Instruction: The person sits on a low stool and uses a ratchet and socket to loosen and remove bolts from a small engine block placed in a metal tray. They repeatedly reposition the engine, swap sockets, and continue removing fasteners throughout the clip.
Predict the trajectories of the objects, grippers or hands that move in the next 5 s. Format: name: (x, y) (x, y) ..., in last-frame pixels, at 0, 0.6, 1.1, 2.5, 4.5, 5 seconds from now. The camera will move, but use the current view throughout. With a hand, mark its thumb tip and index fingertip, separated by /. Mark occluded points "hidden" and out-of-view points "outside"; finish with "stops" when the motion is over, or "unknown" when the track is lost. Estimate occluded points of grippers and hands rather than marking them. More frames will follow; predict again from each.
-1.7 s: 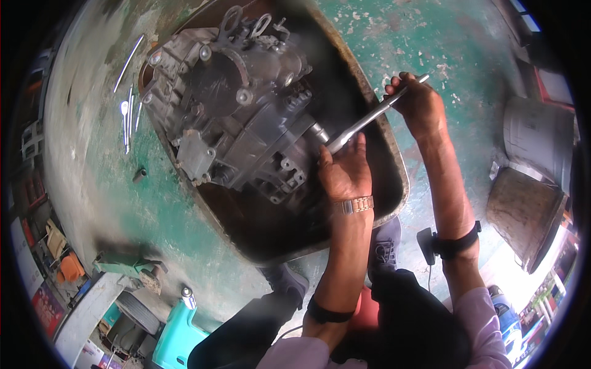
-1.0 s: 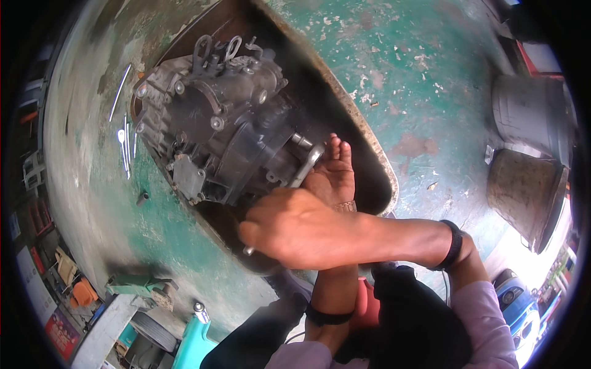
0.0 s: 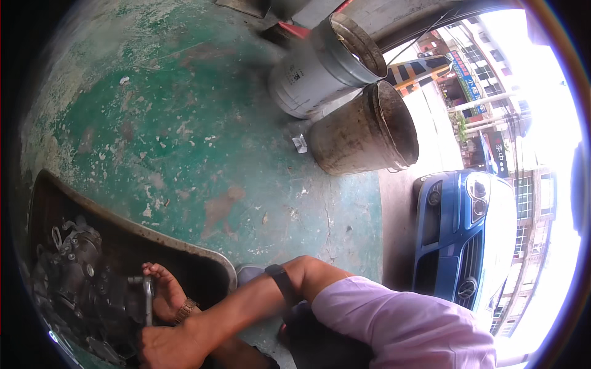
chrome ratchet wrench with socket: (148, 309) (144, 232) (166, 295) (149, 244) (236, 204) (236, 205)
left hand: (140, 286)/(140, 268) (146, 282)/(142, 262) (147, 281)/(141, 271) (148, 284)/(146, 264) (136, 275)/(140, 267) (140, 272)/(142, 269)
right hand: (145, 351)/(141, 346) (126, 201)/(127, 203) (147, 301)/(142, 295) (134, 235)/(131, 234) (223, 172)/(222, 179) (225, 181)/(227, 186)

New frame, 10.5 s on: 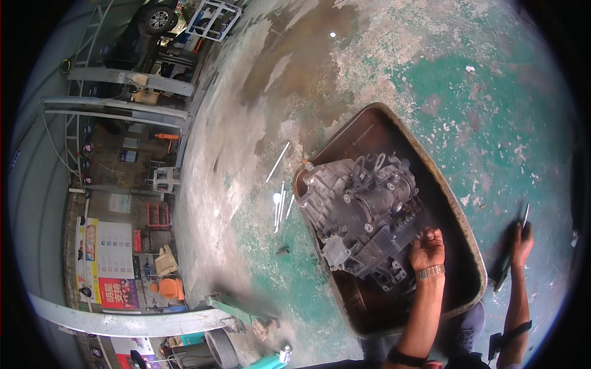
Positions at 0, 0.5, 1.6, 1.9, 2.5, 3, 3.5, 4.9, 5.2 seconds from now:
left hand: (413, 235)/(420, 236) (414, 236)/(420, 237) (415, 235)/(421, 237) (415, 236)/(422, 236) (412, 234)/(420, 232) (413, 234)/(420, 234) (412, 236)/(422, 237) (395, 230)/(400, 229) (396, 228)/(400, 227)

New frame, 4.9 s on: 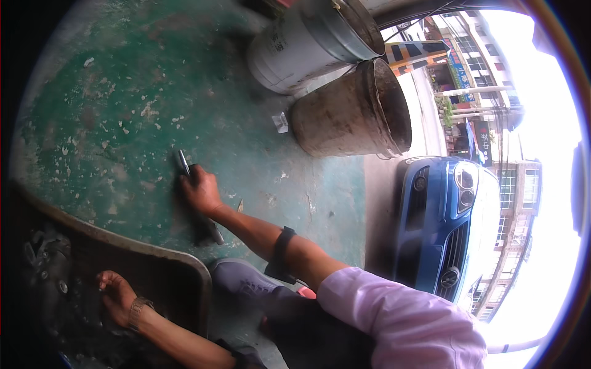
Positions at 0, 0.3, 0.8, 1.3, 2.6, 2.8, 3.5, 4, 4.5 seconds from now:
small steel bolt: hidden hidden (107, 288) (107, 286) (113, 277) (113, 242) (121, 248) (226, 294) (225, 308)
left hand: (100, 292)/(99, 288) (99, 288)/(98, 286) (107, 289)/(103, 280) (106, 288)/(105, 280) (114, 274)/(118, 272) (114, 255)/(122, 247) (123, 256)/(122, 238) (226, 297)/(230, 292) (227, 303)/(224, 304)
right hand: (184, 178)/(192, 175) (184, 178)/(192, 176) (190, 173)/(198, 173) (191, 170)/(197, 167) (191, 168)/(198, 164) (190, 169)/(197, 168) (189, 170)/(196, 171) (189, 170)/(197, 166) (187, 167)/(198, 162)

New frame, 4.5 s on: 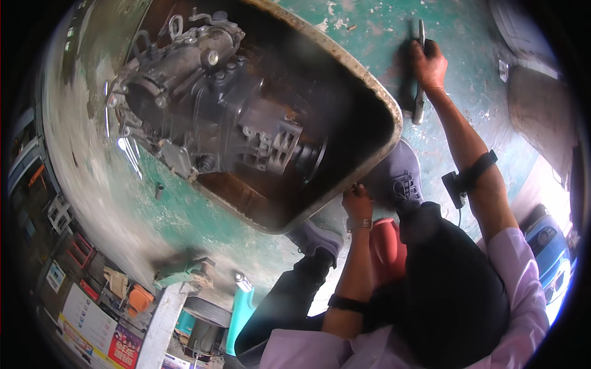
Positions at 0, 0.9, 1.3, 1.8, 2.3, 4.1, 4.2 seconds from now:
chrome ratchet wrench with socket: (421, 74) (493, 43) hidden (296, 140) (301, 112) (282, 136) (286, 135)
left hand: (361, 183)/(356, 183) (261, 244)/(273, 223) outside (220, 254)/(229, 245) (255, 188)/(265, 175) (258, 162)/(258, 149) (266, 153)/(266, 142)
right hand: (414, 41)/(421, 46) (485, 13)/(479, 22) unknown

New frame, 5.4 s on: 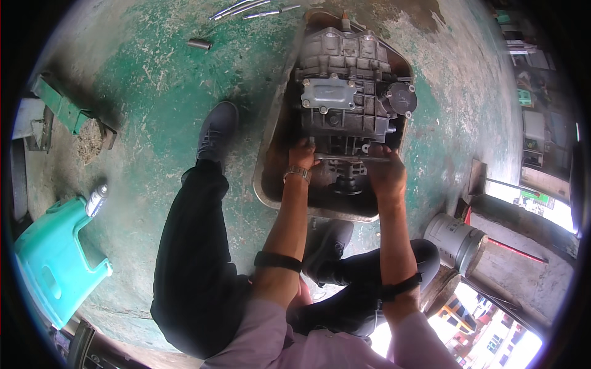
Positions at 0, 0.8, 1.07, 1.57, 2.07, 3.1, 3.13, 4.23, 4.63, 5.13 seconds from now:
left hand: (313, 143)/(311, 138) (311, 142)/(311, 137) (309, 151)/(306, 142) (288, 138)/(295, 138) (311, 125)/(305, 145) (308, 125)/(302, 143) (308, 125)/(303, 143) (315, 123)/(302, 138) (314, 127)/(297, 137) (313, 127)/(299, 141)
right hand: (377, 152)/(371, 154) (386, 148)/(379, 149) (385, 151)/(375, 153) (393, 144)/(378, 149) (391, 139)/(382, 151) (378, 145)/(380, 155) (378, 145)/(380, 155) (368, 154)/(371, 153) stops

